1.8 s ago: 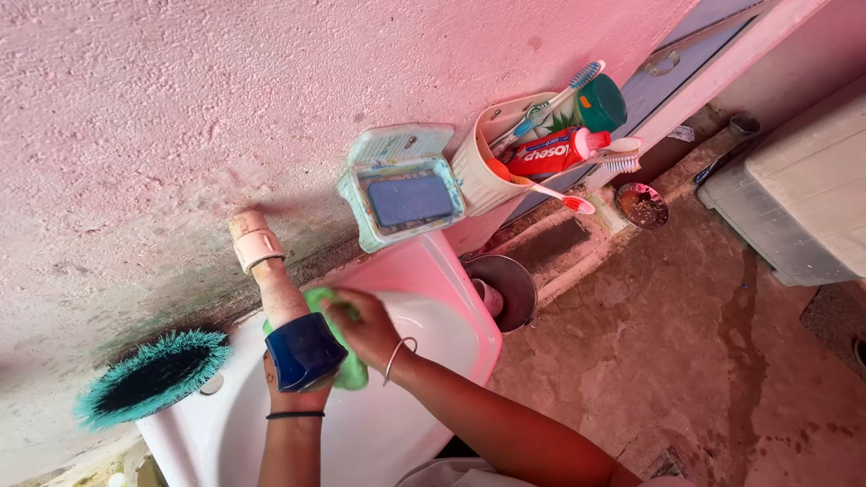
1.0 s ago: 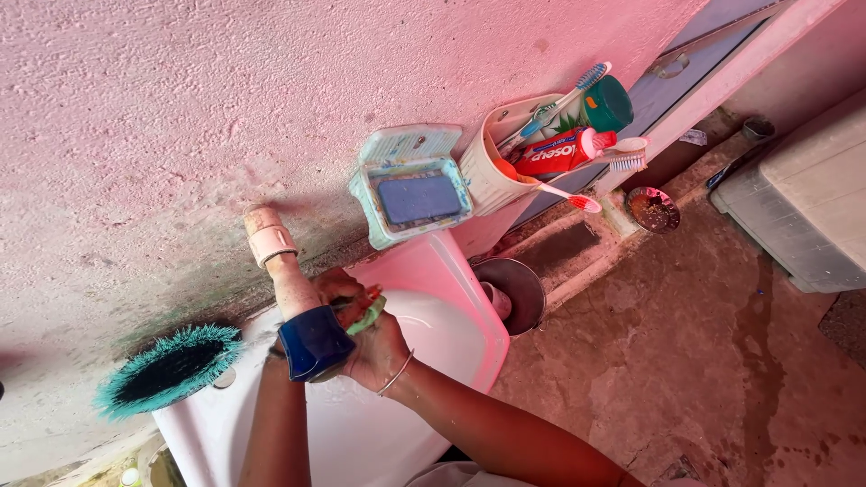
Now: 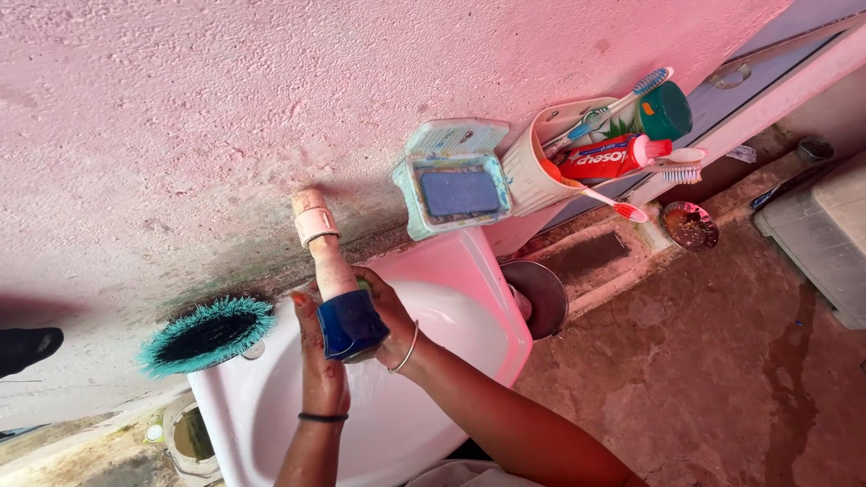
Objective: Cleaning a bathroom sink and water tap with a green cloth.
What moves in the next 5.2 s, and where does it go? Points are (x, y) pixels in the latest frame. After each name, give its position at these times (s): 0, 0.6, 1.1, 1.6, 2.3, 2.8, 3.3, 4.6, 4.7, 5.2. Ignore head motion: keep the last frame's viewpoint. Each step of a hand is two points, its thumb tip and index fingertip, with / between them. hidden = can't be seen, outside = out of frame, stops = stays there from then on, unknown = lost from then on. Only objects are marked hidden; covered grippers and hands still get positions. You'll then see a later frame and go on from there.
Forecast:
green cloth: hidden hidden hidden hidden (394, 310) (392, 329) (391, 344) (438, 337) (426, 330) (397, 323)
left hand: (300, 310)/(316, 284) (356, 327)/(292, 278) (352, 330)/(348, 302) (319, 336)/(340, 306) (268, 321)/(289, 302) (372, 303)/(375, 303) (368, 308)/(375, 306) (447, 352)/(447, 318) (469, 375)/(476, 339) (282, 302)/(319, 275)
right hand: (346, 293)/(342, 275) (338, 303)/(323, 292) (350, 284)/(332, 277) (352, 281)/(325, 280) (361, 277)/(353, 267) (373, 302)/(359, 330) (369, 316)/(367, 308) (477, 322)/(479, 317) (450, 343)/(441, 335) (404, 346)/(393, 310)

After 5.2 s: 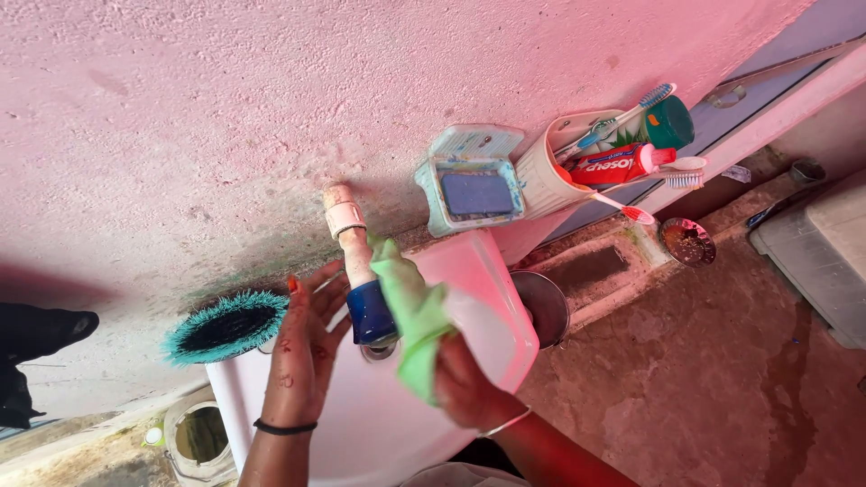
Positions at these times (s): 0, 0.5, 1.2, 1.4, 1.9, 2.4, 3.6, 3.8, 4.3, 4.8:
green cloth: (413, 318) (317, 257) (313, 248) (328, 237) (325, 200) (324, 203) (325, 211) (327, 230) (318, 211) (328, 213)
left hand: (305, 294)/(339, 272) (338, 286)/(365, 262) (329, 290)/(363, 266) (332, 284)/(337, 266) (337, 291)/(324, 277) (329, 289)/(316, 275) (320, 294)/(306, 264) (327, 293)/(306, 267) (324, 300)/(326, 266) (324, 297)/(302, 269)
right hand: (420, 339)/(409, 306) (323, 276)/(331, 216) (305, 264)/(349, 206) (316, 207)/(332, 218) (310, 208)/(330, 217) (315, 220)/(353, 217) (334, 273)/(359, 218) (318, 231)/(340, 223) (307, 245)/(352, 207) (321, 239)/(358, 241)

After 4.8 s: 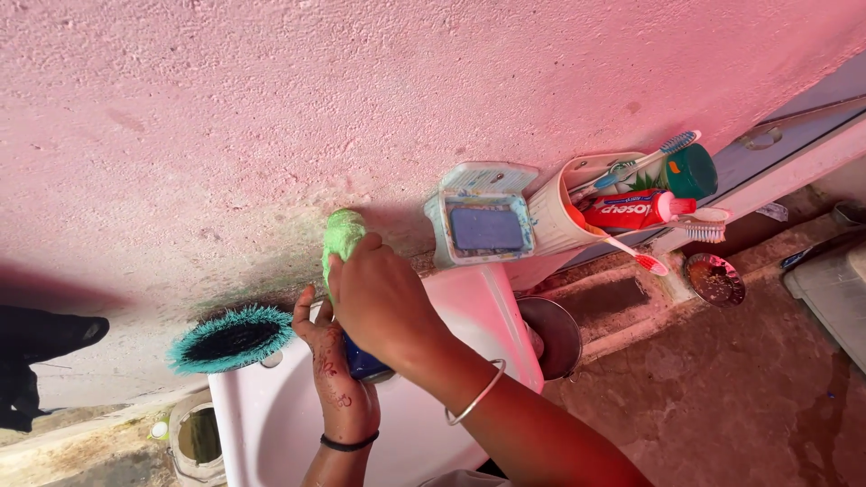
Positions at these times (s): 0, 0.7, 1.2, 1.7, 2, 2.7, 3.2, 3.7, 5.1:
green cloth: (341, 238) (357, 272) (401, 359) (373, 300) (391, 333) (388, 394) (390, 298) (413, 321) (354, 355)
left hand: (331, 320)/(313, 290) (311, 327)/(289, 301) (374, 302)/(339, 267) (363, 308)/(324, 279) (369, 312)/(337, 284) (405, 352)/(419, 332) (399, 377)/(411, 347) (400, 364)/(406, 338) (345, 314)/(374, 303)
right hand: (332, 264)/(368, 266) (387, 296)/(352, 297) (341, 293)/(331, 298) (364, 308)/(337, 308) (361, 293)/(339, 304) (378, 297)/(355, 306) (358, 357)/(354, 338) (362, 349)/(363, 323) (346, 372)/(346, 335)

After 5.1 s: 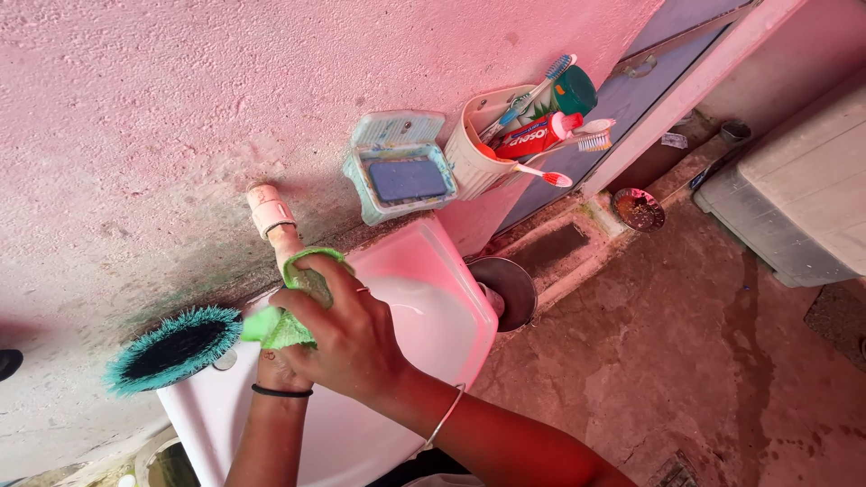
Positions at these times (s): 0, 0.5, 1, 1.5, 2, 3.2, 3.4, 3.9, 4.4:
green cloth: (291, 314) (291, 316) (325, 307) (349, 288) (305, 327) (349, 322) (348, 350) (368, 345) (366, 333)
dark blue tap knob: (294, 257) (294, 257) (294, 257) (294, 257) (294, 257) (294, 257) (324, 312) (330, 307) (320, 312)
left hand: (287, 293)/(315, 278) (281, 290)/(308, 268) (279, 301)/(304, 274) (320, 285)/(328, 264) (301, 300)/(307, 274) (322, 334)/(325, 297) (357, 320)/(350, 304) (367, 305)/(365, 299) (363, 305)/(356, 311)
right hand: (287, 334)/(276, 294) (287, 324)/(263, 299) (325, 290)/(317, 249) (255, 316)/(253, 303) (304, 299)/(318, 252) (288, 255)/(274, 248) (303, 269)/(300, 255) (340, 285)/(321, 291) (345, 268)/(314, 282)

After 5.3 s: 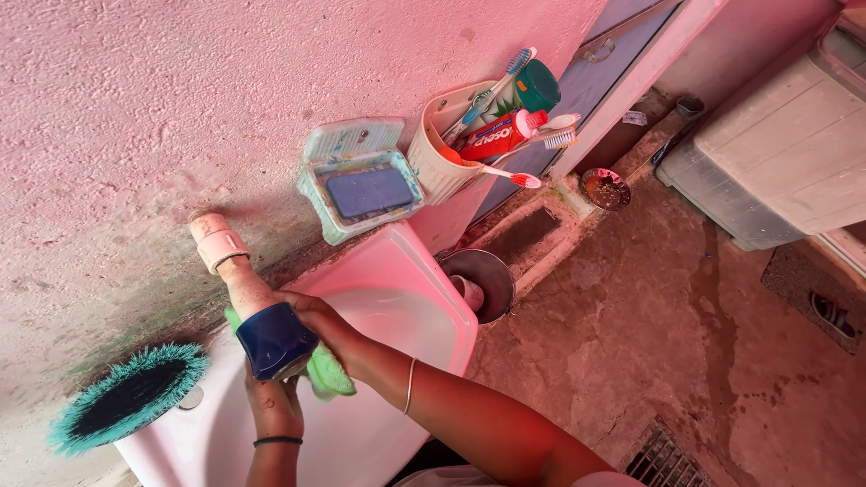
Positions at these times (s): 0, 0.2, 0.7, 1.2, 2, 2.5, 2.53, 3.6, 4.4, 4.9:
green cloth: (322, 368) (316, 358) (319, 352) (309, 321) (316, 364) hidden hidden hidden hidden (311, 320)
left hand: (255, 356)/(264, 345) (252, 344)/(249, 338) (241, 343)/(249, 331) (265, 338)/(273, 324) (276, 342)/(279, 328) (288, 334)/(290, 325) (289, 334)/(283, 326) (262, 331)/(278, 319) (271, 308)/(289, 301) (296, 341)/(269, 327)
right hand: (284, 316)/(261, 297) (296, 313)/(283, 303) (289, 310)/(284, 309) (292, 318)/(312, 300) (301, 306)/(289, 307) (277, 327)/(273, 308) (279, 328)/(274, 311) (278, 351)/(289, 320) (287, 278)/(278, 276) (283, 337)/(288, 296)

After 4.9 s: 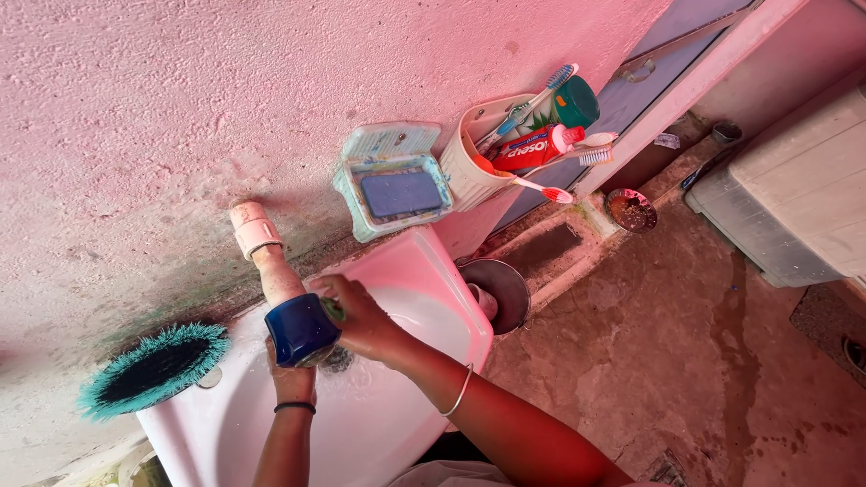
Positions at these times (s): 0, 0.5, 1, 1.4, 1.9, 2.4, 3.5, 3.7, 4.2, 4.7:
green cloth: (332, 311) (341, 343) (344, 338) (311, 373) (336, 367) (354, 343) (321, 354) (324, 353) (330, 349) (276, 308)
left hand: (315, 330)/(290, 315) (318, 320)/(306, 307) (299, 337)/(288, 316) (304, 333)/(305, 315) (296, 333)/(302, 319) (331, 325)/(323, 313) (262, 316)/(286, 296) (276, 308)/(294, 299) (260, 327)/(283, 305) (306, 301)/(272, 292)
right hand: (305, 325)/(312, 286) (333, 352)/(321, 297) (337, 338)/(322, 310) (327, 336)/(327, 304) (321, 338)/(324, 323) (352, 298)/(317, 323) (331, 286)/(305, 303) (339, 282)/(302, 299) (333, 291)/(314, 305) (314, 289)/(287, 307)

